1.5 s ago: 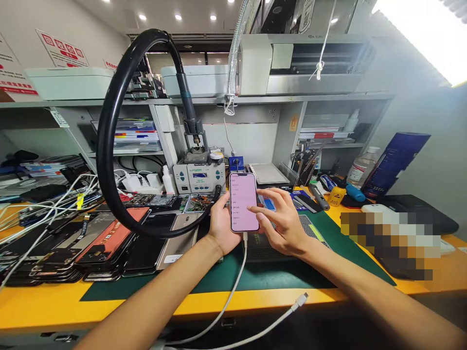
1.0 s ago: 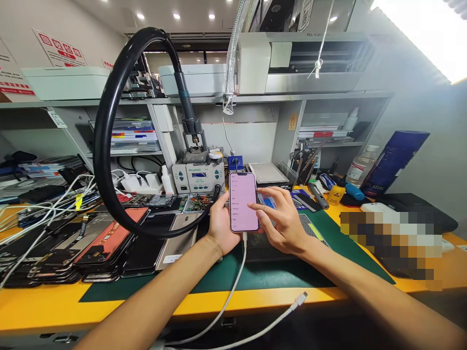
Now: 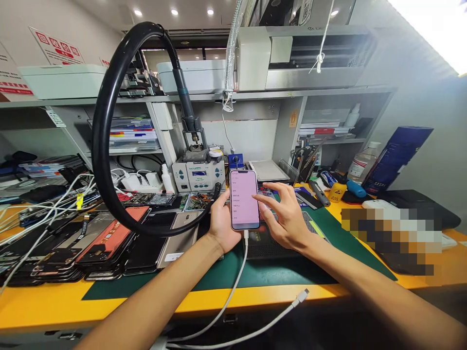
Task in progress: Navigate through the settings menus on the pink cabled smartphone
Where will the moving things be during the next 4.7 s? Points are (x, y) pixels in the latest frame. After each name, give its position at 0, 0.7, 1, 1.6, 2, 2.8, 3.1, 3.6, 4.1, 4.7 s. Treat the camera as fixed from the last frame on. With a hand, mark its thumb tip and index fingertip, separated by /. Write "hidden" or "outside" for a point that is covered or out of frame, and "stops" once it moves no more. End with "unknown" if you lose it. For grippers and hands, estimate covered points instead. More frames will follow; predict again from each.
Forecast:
right hand: (264, 206)/(253, 198) (262, 213)/(251, 213) (260, 220)/(249, 222) (257, 226)/(248, 227) (259, 224)/(248, 224) (261, 217)/(250, 216) (262, 216)/(250, 213) (262, 215)/(250, 211) (267, 210)/(255, 208) (257, 226)/(246, 223)

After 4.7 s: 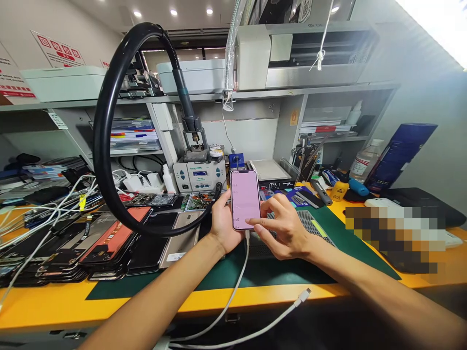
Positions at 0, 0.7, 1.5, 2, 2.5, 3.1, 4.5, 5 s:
right hand: (258, 226)/(247, 223) (262, 223)/(251, 221) (262, 214)/(251, 209) (262, 213)/(252, 204) (262, 216)/(249, 210) (265, 232)/(255, 233) (262, 221)/(249, 218) (256, 221)/(247, 206)

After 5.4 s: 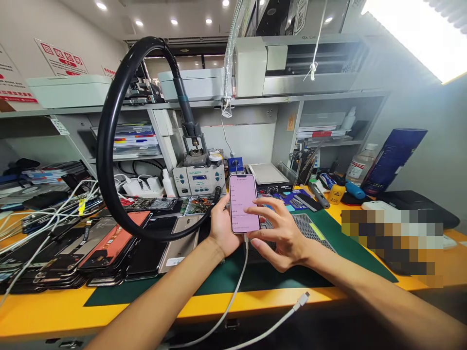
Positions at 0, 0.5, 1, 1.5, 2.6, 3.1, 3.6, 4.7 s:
right hand: (256, 240)/(250, 239) (257, 226)/(245, 219) (260, 216)/(251, 199) (263, 225)/(253, 225) (267, 216)/(254, 213) (253, 237)/(242, 231) (252, 234)/(240, 227) (256, 226)/(244, 219)

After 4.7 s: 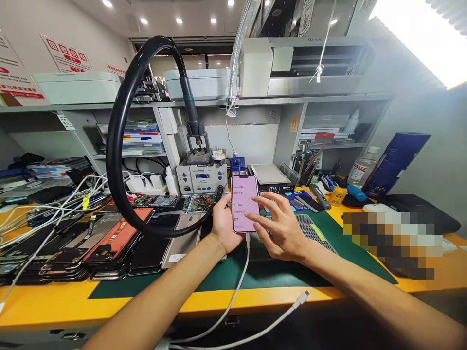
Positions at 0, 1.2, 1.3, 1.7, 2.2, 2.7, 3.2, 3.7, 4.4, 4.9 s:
right hand: (258, 225)/(247, 218) (257, 225)/(246, 218) (257, 225)/(246, 218) (257, 225)/(246, 218) (259, 213)/(251, 198) (263, 213)/(254, 197) (268, 218)/(257, 219) (270, 218)/(259, 220) (261, 215)/(251, 200) (262, 222)/(249, 216)

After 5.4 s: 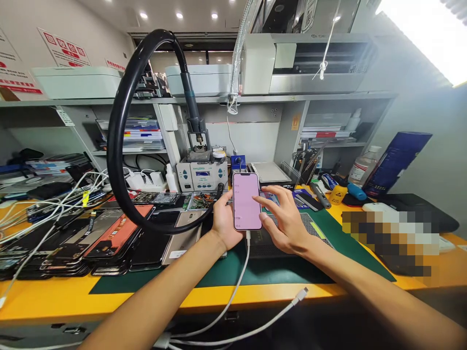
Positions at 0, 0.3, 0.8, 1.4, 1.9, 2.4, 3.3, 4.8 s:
right hand: (263, 215)/(253, 200) (261, 222)/(249, 216) (262, 219)/(251, 210) (262, 218)/(251, 208) (267, 213)/(257, 204) (267, 215)/(255, 207) (262, 222)/(249, 215) (264, 222)/(250, 215)

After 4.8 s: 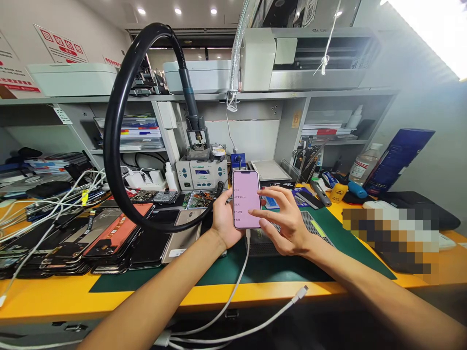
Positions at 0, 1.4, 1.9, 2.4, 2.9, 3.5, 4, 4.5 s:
right hand: (264, 220)/(249, 213) (266, 211)/(254, 208) (266, 212)/(254, 208) (267, 210)/(254, 205) (272, 206)/(258, 202) (256, 225)/(246, 215) (260, 219)/(246, 212) (255, 224)/(242, 211)

